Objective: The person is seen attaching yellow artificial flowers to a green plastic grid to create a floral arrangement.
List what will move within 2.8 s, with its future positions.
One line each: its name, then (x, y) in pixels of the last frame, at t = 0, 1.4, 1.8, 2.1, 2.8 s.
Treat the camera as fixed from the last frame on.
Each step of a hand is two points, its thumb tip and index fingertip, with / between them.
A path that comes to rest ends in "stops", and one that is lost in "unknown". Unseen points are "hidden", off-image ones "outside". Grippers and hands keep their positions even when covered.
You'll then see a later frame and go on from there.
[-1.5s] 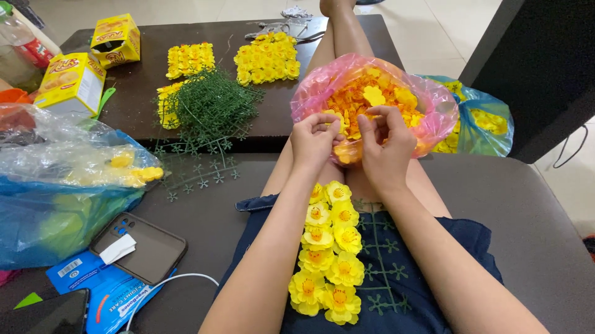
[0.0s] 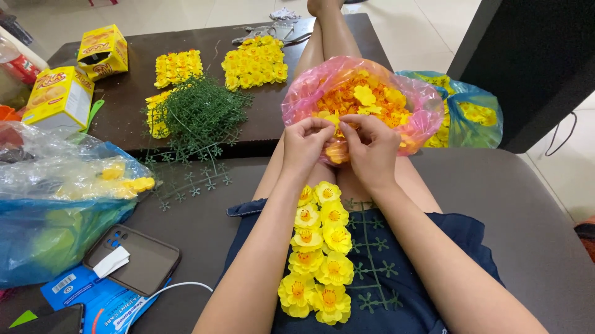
left hand: (333, 127)/(334, 123) (326, 135)/(333, 123) (328, 134)/(334, 122) (329, 133)/(334, 121) (321, 114)/(323, 115)
right hand: (341, 122)/(340, 117) (347, 121)/(341, 122) (337, 123)/(336, 119) (335, 124)/(337, 121) (338, 124)/(334, 129)

